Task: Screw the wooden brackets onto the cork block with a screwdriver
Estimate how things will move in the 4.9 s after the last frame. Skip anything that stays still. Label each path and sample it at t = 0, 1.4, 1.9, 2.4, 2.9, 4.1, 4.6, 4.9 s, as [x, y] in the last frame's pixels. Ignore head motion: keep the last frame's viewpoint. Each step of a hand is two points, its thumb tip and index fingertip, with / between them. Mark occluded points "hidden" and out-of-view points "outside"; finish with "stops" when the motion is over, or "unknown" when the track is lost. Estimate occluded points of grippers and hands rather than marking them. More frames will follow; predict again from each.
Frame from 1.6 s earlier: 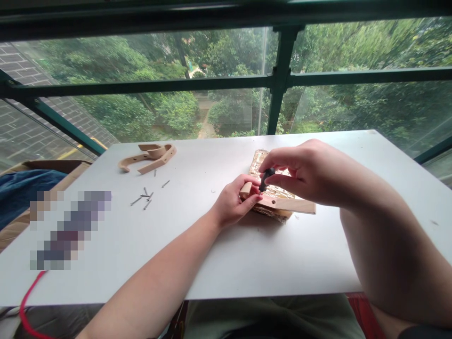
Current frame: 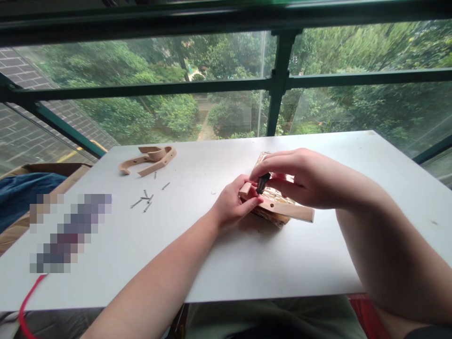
left hand: [263, 200]/[256, 187] [263, 200]/[257, 188] [262, 199]/[257, 189] [262, 199]/[257, 188] [262, 201]/[257, 189] [261, 201]/[256, 191] [257, 204]/[256, 189] [249, 206]/[257, 188]
right hand: [270, 184]/[253, 184] [264, 175]/[276, 180] [259, 175]/[277, 182] [277, 181]/[256, 183] [270, 185]/[263, 181] [283, 180]/[256, 180] [276, 180]/[259, 181] [274, 183]/[262, 181]

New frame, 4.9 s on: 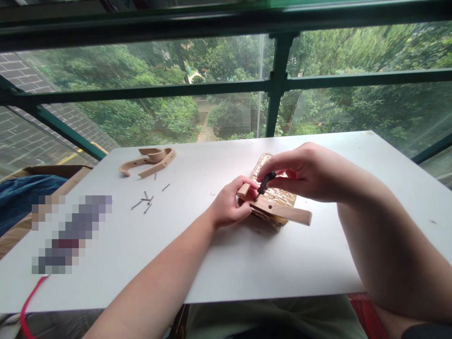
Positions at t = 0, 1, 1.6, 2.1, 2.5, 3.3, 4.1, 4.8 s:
right hand: [273, 184]/[260, 182] [255, 182]/[272, 180] [267, 194]/[255, 192] [265, 190]/[258, 190] [261, 193]/[261, 194] [258, 189]/[262, 185] [255, 185]/[258, 183] [274, 186]/[258, 186]

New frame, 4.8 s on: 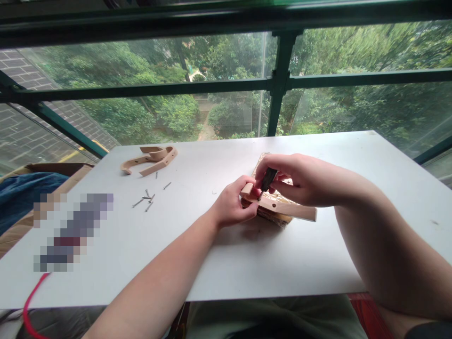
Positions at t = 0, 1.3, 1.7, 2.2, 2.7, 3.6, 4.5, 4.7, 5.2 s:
black-handled screwdriver: [267, 180] [265, 181] [265, 180] [265, 180] [290, 156] [319, 174] [341, 211] [357, 205] [444, 218]
cork block: [273, 196] [273, 196] [273, 196] [273, 195] [275, 184] [264, 172] [265, 195] [267, 201] [282, 210]
curved wooden bracket: [278, 206] [278, 206] [278, 207] [278, 207] [283, 201] [276, 184] [276, 203] [277, 196] [297, 202]
left hand: [256, 207]/[258, 191] [255, 205]/[258, 191] [255, 206]/[258, 190] [256, 206]/[259, 190] [260, 204]/[260, 188] [257, 188]/[255, 177] [246, 213]/[242, 188] [242, 199]/[238, 172] [245, 235]/[230, 168]
right hand: [276, 185]/[260, 185] [271, 191]/[257, 188] [271, 187]/[264, 187] [262, 191]/[272, 184] [280, 153]/[283, 153] [304, 175]/[302, 171] [323, 208]/[317, 207] [340, 185]/[329, 192] [433, 179]/[392, 188]

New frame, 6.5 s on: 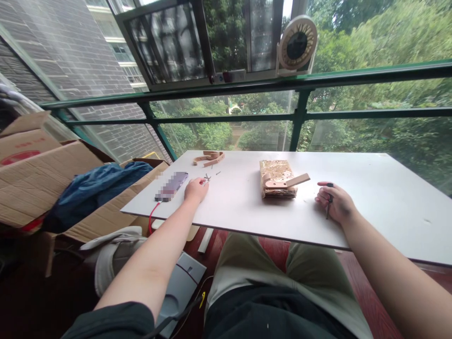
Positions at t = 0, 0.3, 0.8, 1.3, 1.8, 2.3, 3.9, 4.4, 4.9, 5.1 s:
black-handled screwdriver: [329, 199] [329, 197] [330, 198] [330, 197] [330, 197] [330, 197] [330, 197] [331, 198] [335, 195] [343, 179]
metal screw: hidden hidden [258, 170] [287, 180] [288, 180] [287, 182] hidden hidden hidden hidden
left hand: [208, 184]/[205, 182] [205, 182]/[205, 184] [254, 171]/[254, 171] [289, 176]/[290, 177] [288, 181]/[288, 180] [286, 184]/[288, 183] [287, 184]/[285, 185] [288, 186]/[284, 187] [288, 185]/[287, 185] [288, 184]/[287, 182]
right hand: [322, 187]/[321, 184] [322, 187]/[322, 184] [324, 186]/[323, 185] [325, 185]/[319, 184] [325, 184]/[319, 183] [325, 184]/[320, 182] [326, 184]/[319, 182] [326, 185]/[320, 182] [337, 181]/[327, 185] [346, 171]/[336, 171]

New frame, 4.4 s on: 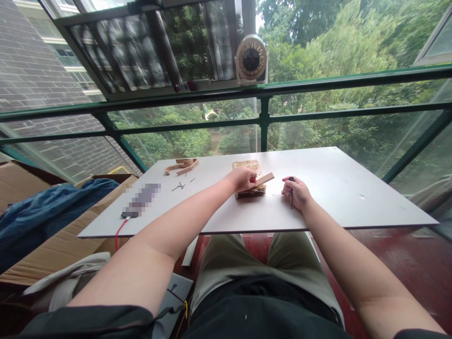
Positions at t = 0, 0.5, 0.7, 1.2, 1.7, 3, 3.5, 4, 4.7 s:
black-handled screwdriver: [292, 189] [292, 186] [293, 172] [263, 162] [260, 163] [258, 162] [255, 162] [258, 160] [253, 162]
left hand: [255, 184]/[251, 185] [254, 182]/[253, 183] [254, 182]/[253, 180] [255, 182]/[255, 174] [255, 183]/[254, 176] stops
right hand: [286, 178]/[282, 177] [292, 174]/[286, 179] [294, 165]/[287, 166] [261, 158]/[260, 157] [257, 160]/[257, 160] [251, 159]/[255, 160] [259, 162]/[252, 159] [254, 160]/[254, 160] [256, 165]/[248, 159]

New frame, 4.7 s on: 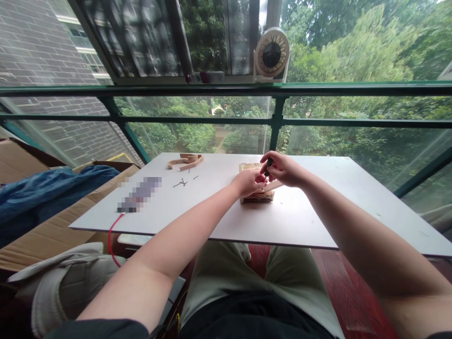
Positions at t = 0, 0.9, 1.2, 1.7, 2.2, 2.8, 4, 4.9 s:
right hand: [270, 171]/[263, 165] [266, 167]/[271, 164] [274, 167]/[266, 170] [270, 163]/[277, 165] [270, 167]/[269, 169] [272, 164]/[276, 166] [272, 162]/[276, 165] [272, 164]/[272, 164]

